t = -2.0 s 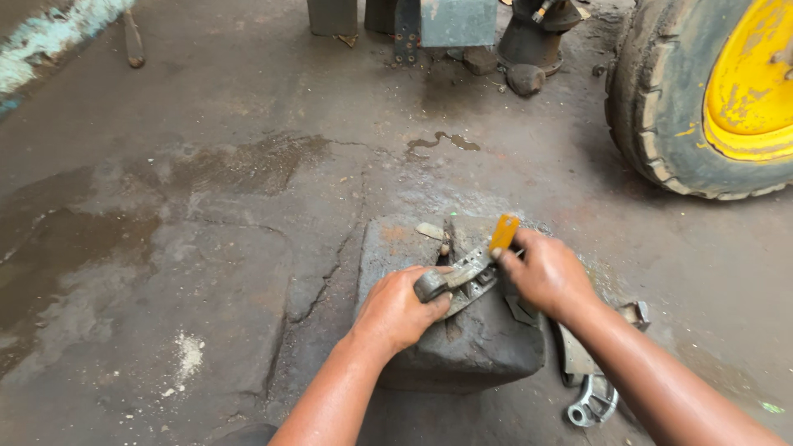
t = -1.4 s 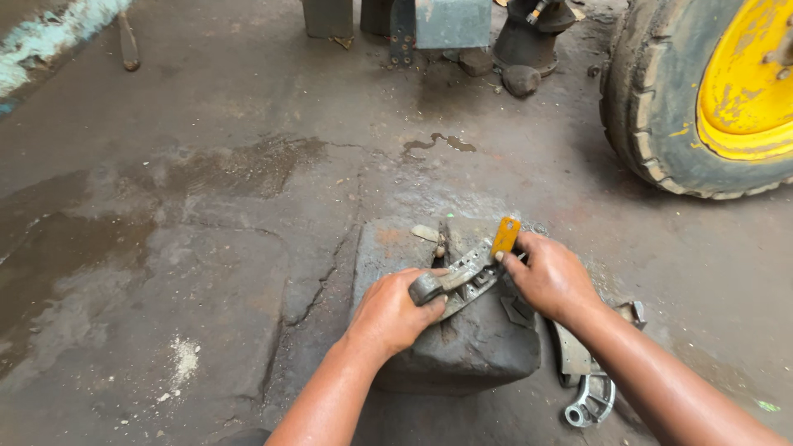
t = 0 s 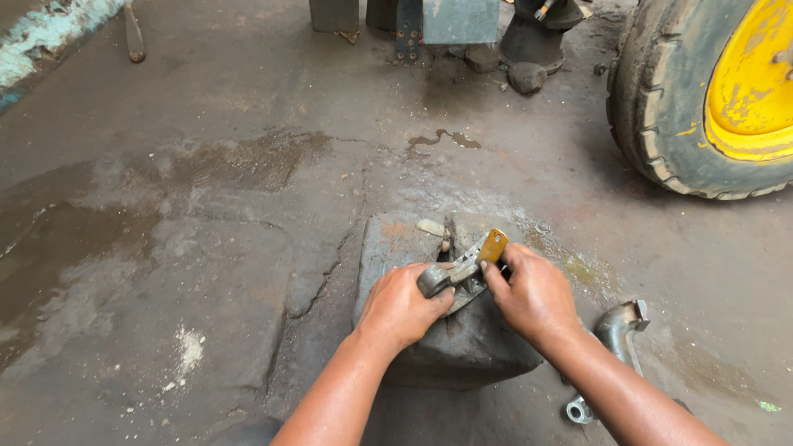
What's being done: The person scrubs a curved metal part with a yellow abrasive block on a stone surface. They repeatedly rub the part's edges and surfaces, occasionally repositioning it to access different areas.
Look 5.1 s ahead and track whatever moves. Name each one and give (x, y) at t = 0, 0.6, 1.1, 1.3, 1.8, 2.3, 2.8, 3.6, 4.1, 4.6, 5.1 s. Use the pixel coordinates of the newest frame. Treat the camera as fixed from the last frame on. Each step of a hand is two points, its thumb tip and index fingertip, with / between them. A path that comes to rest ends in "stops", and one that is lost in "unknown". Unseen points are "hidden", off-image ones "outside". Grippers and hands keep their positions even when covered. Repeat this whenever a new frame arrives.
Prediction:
flat yellow abrasive tool: (492, 248) (511, 240) (512, 238) (505, 236) (484, 240) (480, 252) (522, 246) (483, 284) (491, 279) (501, 269) (500, 274)
right hand: (485, 266)/(505, 267) (500, 255)/(507, 249) (500, 253)/(509, 247) (500, 254)/(514, 253) (487, 262)/(496, 253) (481, 270)/(496, 264) (506, 261)/(516, 257) (483, 284)/(486, 285) (489, 279)/(501, 276) (502, 272)/(509, 269) (501, 278)/(509, 283)

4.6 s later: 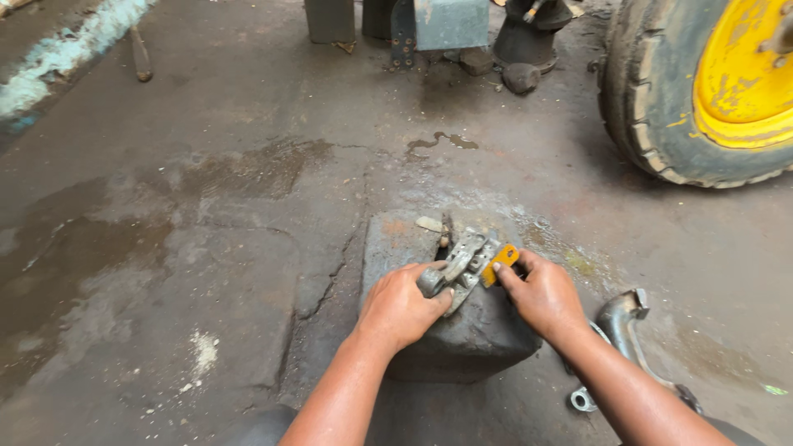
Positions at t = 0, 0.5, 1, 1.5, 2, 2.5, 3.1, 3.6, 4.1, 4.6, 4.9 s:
curved metal brake shoe: (461, 265) (462, 268) (461, 266) (458, 267) (457, 272) (449, 280) (450, 274) (451, 274) (461, 278) (472, 273) (469, 272)
flat yellow abrasive tool: (499, 264) (499, 269) (488, 272) (485, 272) (485, 281) (483, 273) (482, 277) (485, 280) (535, 257) (525, 261) (531, 258)
left hand: (451, 295)/(445, 262) (447, 295)/(444, 265) (450, 294)/(447, 261) (447, 295)/(444, 261) (442, 302)/(444, 267) (427, 289)/(409, 253) (429, 282)/(412, 257) (428, 283)/(413, 262) (432, 287)/(400, 248) (464, 285)/(459, 258) (458, 289)/(454, 268)
right hand: (500, 266)/(508, 264) (500, 272)/(508, 277) (490, 277)/(498, 266) (488, 284)/(496, 282) (485, 287)/(492, 273) (486, 285)/(483, 274) (488, 286)/(488, 277) (484, 291)/(486, 278) (532, 261)/(542, 254) (527, 268)/(534, 254) (532, 262)/(541, 261)

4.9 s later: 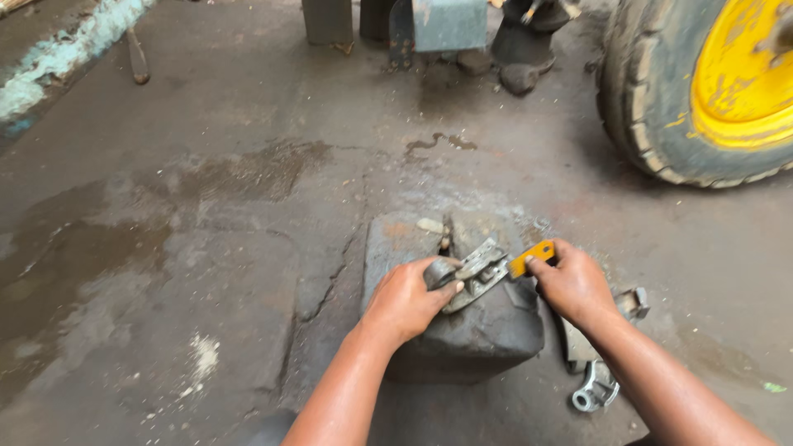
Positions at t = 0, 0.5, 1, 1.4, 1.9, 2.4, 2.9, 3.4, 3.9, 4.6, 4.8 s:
flat yellow abrasive tool: (530, 258) (513, 269) (527, 264) (516, 274) (515, 262) (503, 272) (516, 266) (505, 270) (510, 278) (506, 269) (513, 278)
left hand: (458, 290)/(454, 269) (459, 293)/(455, 271) (454, 290)/(451, 267) (457, 287)/(454, 264) (454, 294)/(453, 267) (451, 290)/(448, 272) (442, 289)/(431, 266) (435, 291)/(426, 277) (437, 293)/(426, 275) (438, 290)/(429, 272) (435, 292)/(426, 277)
right hand: (532, 262)/(540, 261) (510, 270)/(521, 257) (524, 262)/(520, 265) (518, 275)/(511, 280) (516, 268)/(528, 250) (510, 281)/(502, 269) (511, 273)/(511, 254) (508, 277)/(500, 263) (512, 286)/(503, 272) (508, 282)/(505, 265) (515, 288)/(507, 271)

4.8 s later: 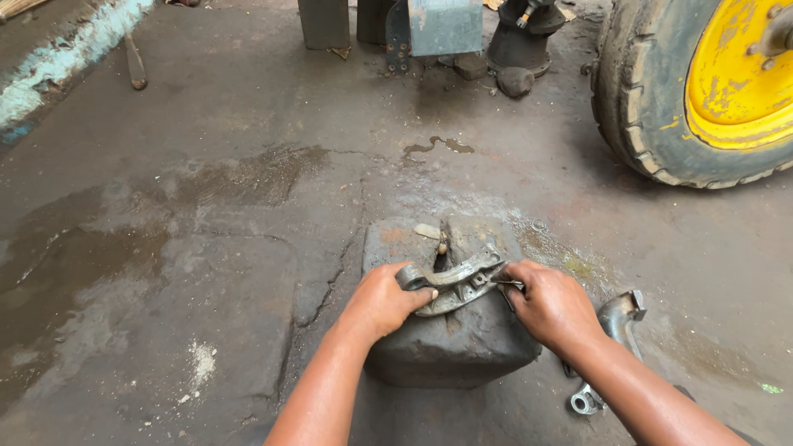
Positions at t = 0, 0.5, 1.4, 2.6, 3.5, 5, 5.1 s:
flat yellow abrasive tool: (508, 282) (492, 285) (495, 277) (499, 272) (512, 269) (509, 257) (499, 262)
right hand: (510, 292)/(502, 275) (500, 293)/(487, 274) (499, 285)/(494, 270) (492, 267)/(490, 277) (502, 261)/(497, 270) (492, 256)/(493, 267) (484, 263)/(482, 271)

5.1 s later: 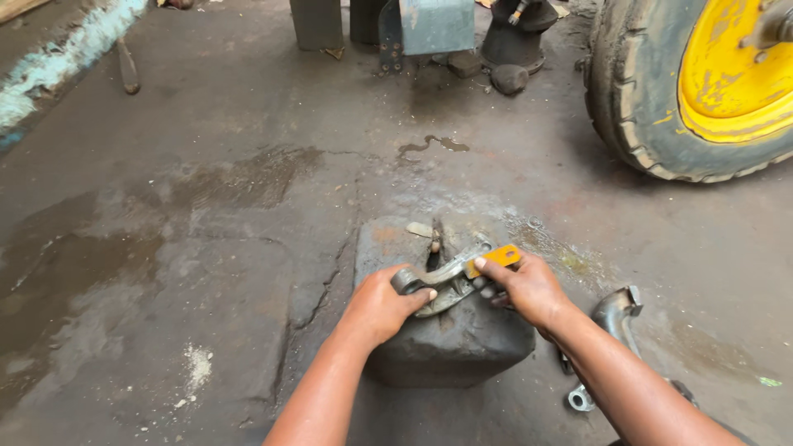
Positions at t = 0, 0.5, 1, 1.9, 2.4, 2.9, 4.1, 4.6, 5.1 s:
curved metal brake shoe: (444, 280) (450, 297) (443, 305) (420, 282) (415, 304) (430, 301) (435, 294) stops
flat yellow abrasive tool: (493, 260) (515, 252) (500, 256) (466, 286) (521, 251) (480, 275) (460, 283) (456, 293) (452, 288)
left hand: (434, 296)/(424, 283) (423, 255)/(428, 273) (411, 261)/(384, 264) (391, 248)/(390, 249) (417, 271)/(412, 269) (432, 269)/(428, 264) (425, 256)/(434, 255) stops
right hand: (478, 262)/(477, 269) (503, 251)/(500, 256) (493, 259)/(492, 257) (458, 286)/(455, 282) (511, 248)/(504, 253) (472, 279)/(477, 278) (450, 297)/(453, 289) (451, 309)/(453, 296) (447, 303)/(451, 298)

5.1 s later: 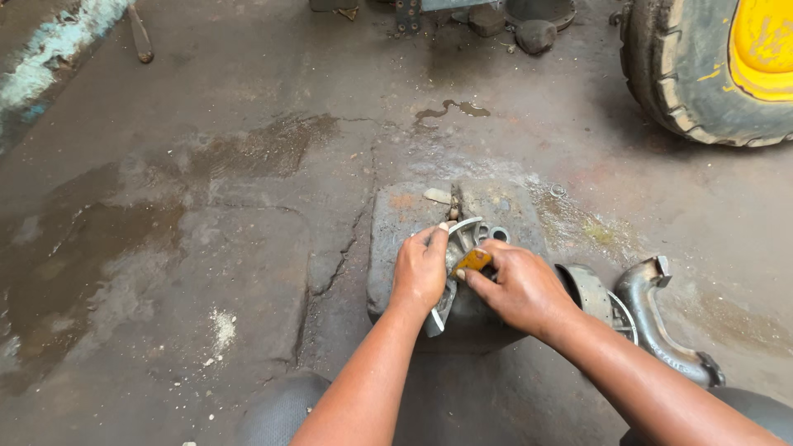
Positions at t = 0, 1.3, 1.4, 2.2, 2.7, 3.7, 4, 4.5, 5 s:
flat yellow abrasive tool: (472, 261) (450, 260) (457, 252) (468, 263) (464, 256) (472, 259) (476, 250) (488, 242) (475, 255)
right hand: (466, 277)/(470, 272) (461, 277)/(471, 268) (458, 272)/(465, 264) (473, 279)/(481, 266) (461, 270)/(463, 261) (461, 273)/(483, 270) (466, 264)/(475, 260) (480, 254)/(481, 247) (466, 270)/(469, 261)

